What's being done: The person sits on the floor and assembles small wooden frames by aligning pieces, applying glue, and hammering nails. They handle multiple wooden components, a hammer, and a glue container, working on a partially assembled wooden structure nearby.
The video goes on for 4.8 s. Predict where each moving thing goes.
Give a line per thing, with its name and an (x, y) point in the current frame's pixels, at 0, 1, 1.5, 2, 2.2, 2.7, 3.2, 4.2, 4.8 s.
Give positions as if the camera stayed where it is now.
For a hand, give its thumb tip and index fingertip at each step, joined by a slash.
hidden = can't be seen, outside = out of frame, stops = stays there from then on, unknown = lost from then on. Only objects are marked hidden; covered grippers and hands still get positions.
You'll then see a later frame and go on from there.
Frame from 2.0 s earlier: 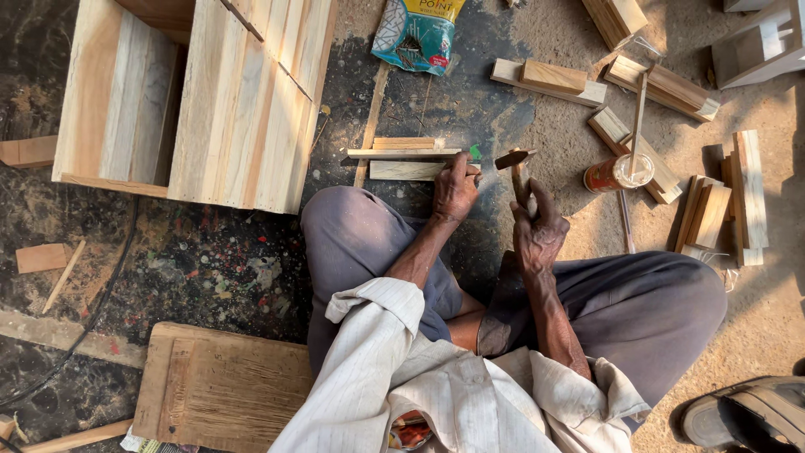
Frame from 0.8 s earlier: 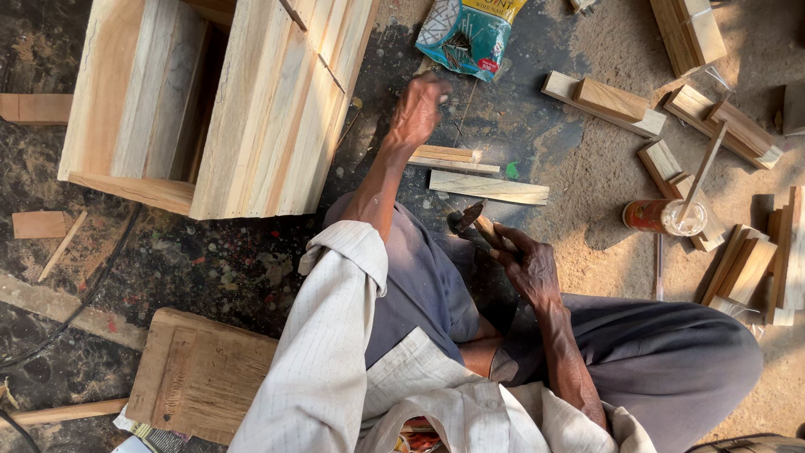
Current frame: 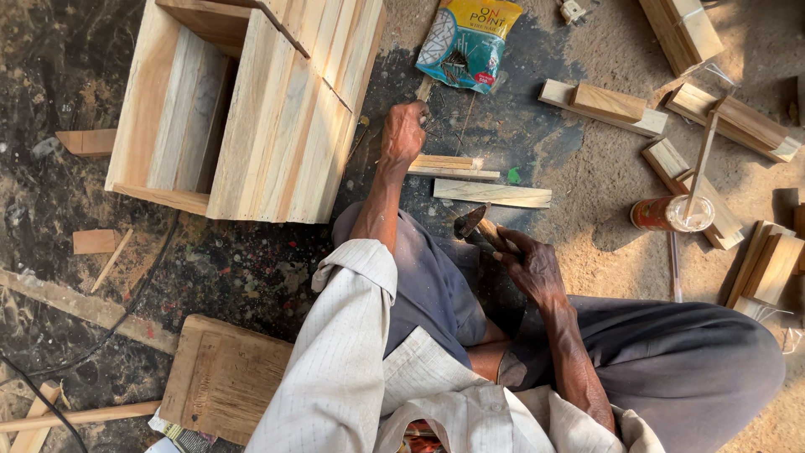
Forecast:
left hand: (417, 118)/(428, 108) (427, 109)/(434, 95) (421, 175)/(424, 172) (429, 177)/(429, 176) (428, 177)/(429, 176) (426, 181)/(430, 180) (431, 185)/(432, 180) (425, 183)/(426, 175) (437, 186)/(433, 162)
right hand: (498, 255)/(502, 227) (502, 249)/(507, 224) (495, 244)/(500, 220) (494, 247)/(499, 222) (492, 248)/(498, 224) (492, 248)/(497, 224) (491, 248)/(496, 223) (490, 249)/(491, 225) (498, 240)/(503, 210)

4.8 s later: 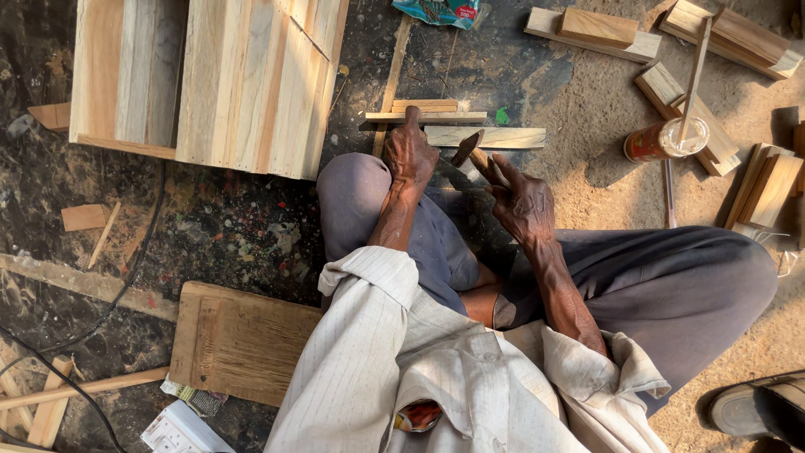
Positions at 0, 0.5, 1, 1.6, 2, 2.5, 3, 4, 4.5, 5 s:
hammer: (485, 166) (461, 138) (455, 138) (470, 138) (462, 138) (457, 134) (454, 142) (452, 139) (450, 142) (487, 149)
left hand: (427, 137)/(421, 111) (435, 145)/(415, 116) (435, 146)/(413, 120) (425, 140)/(421, 130) (437, 125)/(436, 127) (436, 123)/(433, 125) (433, 120)/(428, 121) (431, 127)/(428, 125) (434, 130)/(431, 127) (428, 123)/(426, 125)
right hand: (492, 186)/(495, 155) (476, 162)/(471, 135) (469, 165)/(461, 138) (484, 163)/(481, 136) (480, 164)/(474, 137) (474, 163)/(464, 135) (468, 166)/(460, 140) (470, 165)/(458, 138) (466, 163)/(456, 140) (497, 177)/(499, 146)

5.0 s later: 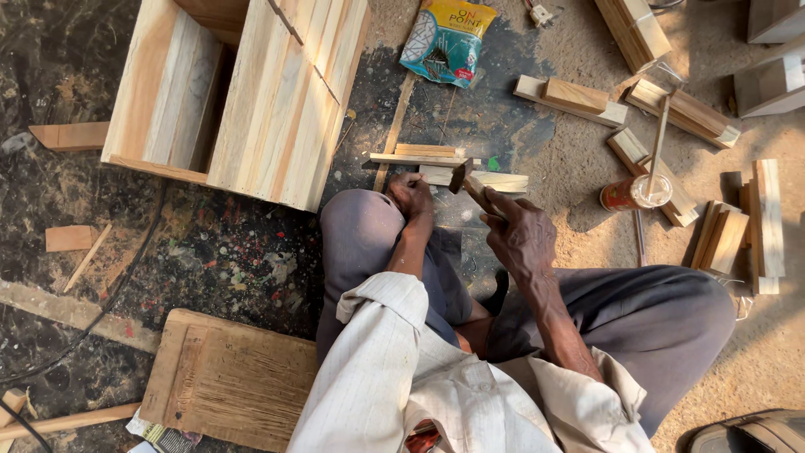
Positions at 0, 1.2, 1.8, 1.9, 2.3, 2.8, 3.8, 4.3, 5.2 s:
hammer: (479, 194) (546, 236) stops
thin wooden glue stick: (658, 146) (656, 142) (737, 169) (753, 179) (740, 197) (688, 187) (731, 199) (753, 216) (627, 216)
small brown wooden block: (428, 154) (436, 152) (427, 139) (428, 131) (424, 140) (468, 176) (464, 186) (485, 186) (528, 206)
small brown wooden block: (425, 147) (434, 147) (421, 133) (425, 127) (401, 141) (416, 146) stops
left hand: (423, 168)/(421, 170) (431, 160)/(433, 142) (418, 141)/(419, 135) (415, 140)/(422, 128) (413, 153)/(432, 133) (469, 190)/(467, 163) (482, 199)/(466, 175) (494, 200)/(489, 172) (544, 231)/(538, 191)
right hand: (487, 220)/(490, 191) (644, 169)/(652, 153) (714, 170)/(714, 162) (723, 174)/(722, 169) (708, 185)/(709, 183) (666, 180)/(667, 183) (720, 193)/(727, 191) (755, 211)/(748, 210) (635, 214)/(628, 214)

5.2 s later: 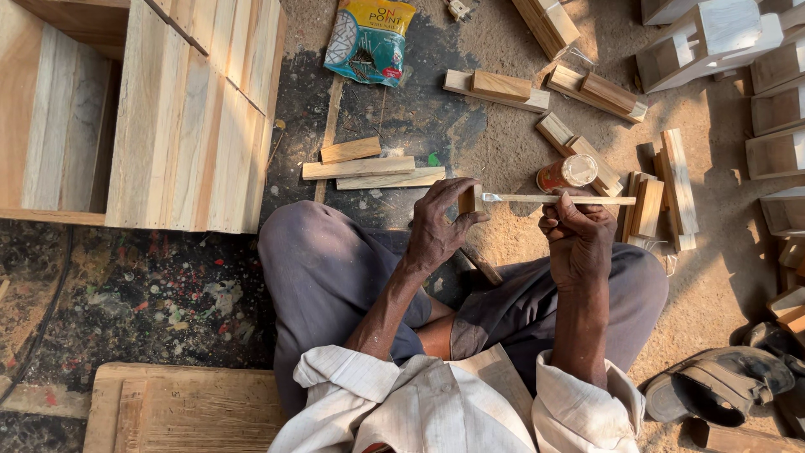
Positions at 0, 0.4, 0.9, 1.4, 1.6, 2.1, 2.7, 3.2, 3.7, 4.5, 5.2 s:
thin wooden glue stick: (560, 199) (558, 202) (550, 201) (557, 192) (550, 195) (556, 196) (562, 195) (557, 194) (660, 187) (593, 172) (587, 165)
small brown wooden block: (469, 199) (468, 199) (465, 200) (467, 200) (468, 202) (465, 201) (464, 201) (466, 203) (455, 194) (447, 188) (439, 183)
left hand: (488, 221)/(477, 183) (487, 219)/(476, 183) (480, 218)/(471, 182) (482, 220)/(474, 184) (483, 221)/(474, 185) (479, 219)/(471, 183) (477, 218)/(469, 184) (479, 221)/(471, 185) (472, 212)/(460, 176) (464, 202)/(450, 169) (455, 200)/(442, 169)
right hand: (568, 195)/(561, 195) (562, 201)/(561, 201) (550, 198)/(550, 202) (558, 191)/(558, 191) (551, 192)/(553, 192) (554, 194)/(554, 196) (561, 195)/(561, 194) (556, 194)/(557, 196) (658, 189)/(658, 191) (597, 173)/(590, 174) (596, 169)/(588, 175)

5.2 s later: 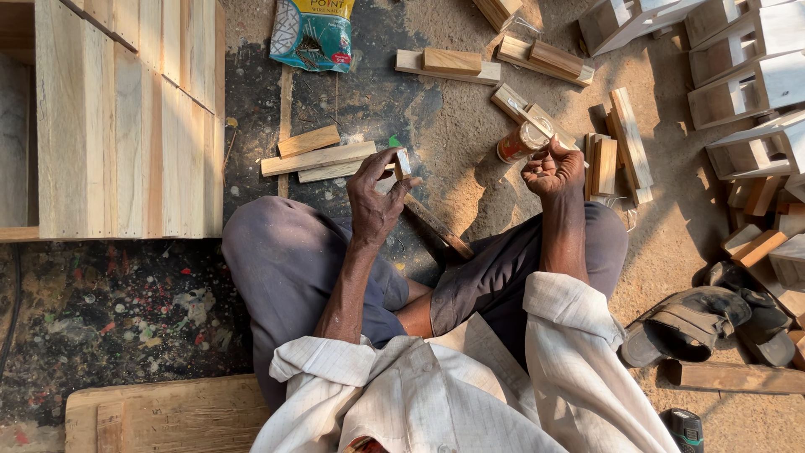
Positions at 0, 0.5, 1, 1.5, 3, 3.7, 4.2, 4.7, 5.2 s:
pale wooden slat: (318, 159) (318, 159) (318, 159) (318, 153) (297, 157) stops
small brown wooden block: (401, 164) (343, 152) (443, 177) (453, 171) (415, 165) hidden hidden hidden hidden
small brown wooden block: (308, 141) (308, 141) (308, 141) (315, 142) (285, 149) stops
left hand: (419, 178)/(402, 149) (372, 166)/(347, 139) (405, 184)/(396, 145) (323, 174)/(314, 135) (411, 169)/(403, 138) (404, 177)/(398, 149) (400, 181)/(396, 152) stops
right hand: (553, 134)/(546, 142) (530, 166)/(536, 161) (426, 193)/(432, 174) (429, 186)/(443, 167) (411, 174)/(410, 152) (401, 179)/(401, 153) (399, 183)/(395, 160) (392, 180)/(396, 160) (391, 181)/(395, 159)

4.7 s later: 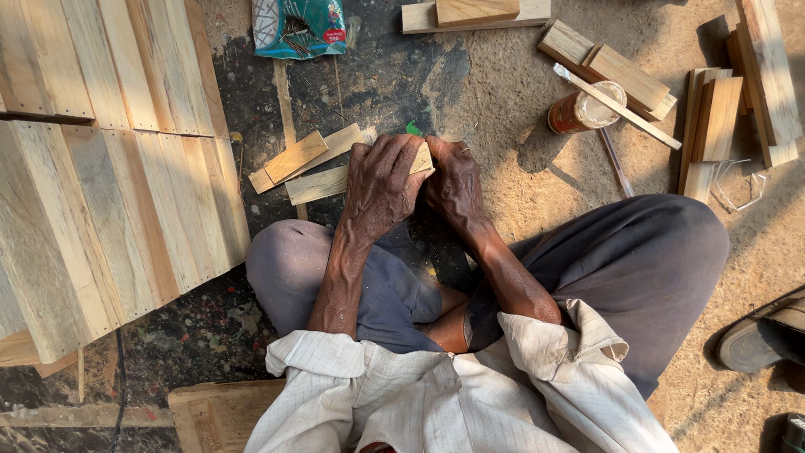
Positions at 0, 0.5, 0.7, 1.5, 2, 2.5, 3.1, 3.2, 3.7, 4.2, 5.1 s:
hammer: hidden hidden hidden hidden (451, 204) (509, 182) (478, 174) (457, 171) (475, 183) (485, 168) hidden
pale grey-grained wooden slat: (358, 176) (354, 178) (355, 178) (363, 172) (374, 160) (381, 153) (382, 155) (379, 154) (380, 156) (377, 160) (360, 168)
left hand: (428, 173)/(419, 140) (425, 172)/(419, 144) (428, 172)/(421, 144) (435, 169)/(427, 140) (449, 162)/(435, 134) (442, 152)/(441, 124) (433, 159)/(438, 133) (434, 155)/(438, 131) (437, 152)/(439, 133) (444, 157)/(438, 132) (427, 168)/(418, 134)
right hand: (423, 163)/(424, 140) (422, 164)/(423, 138) (420, 166)/(423, 138) (439, 179)/(448, 138) (454, 211)/(464, 185) (516, 187)/(538, 153) (486, 171)/(493, 143) (486, 168)/(491, 141) (486, 175)/(488, 149) (490, 173)/(509, 135) (434, 160)/(422, 131)

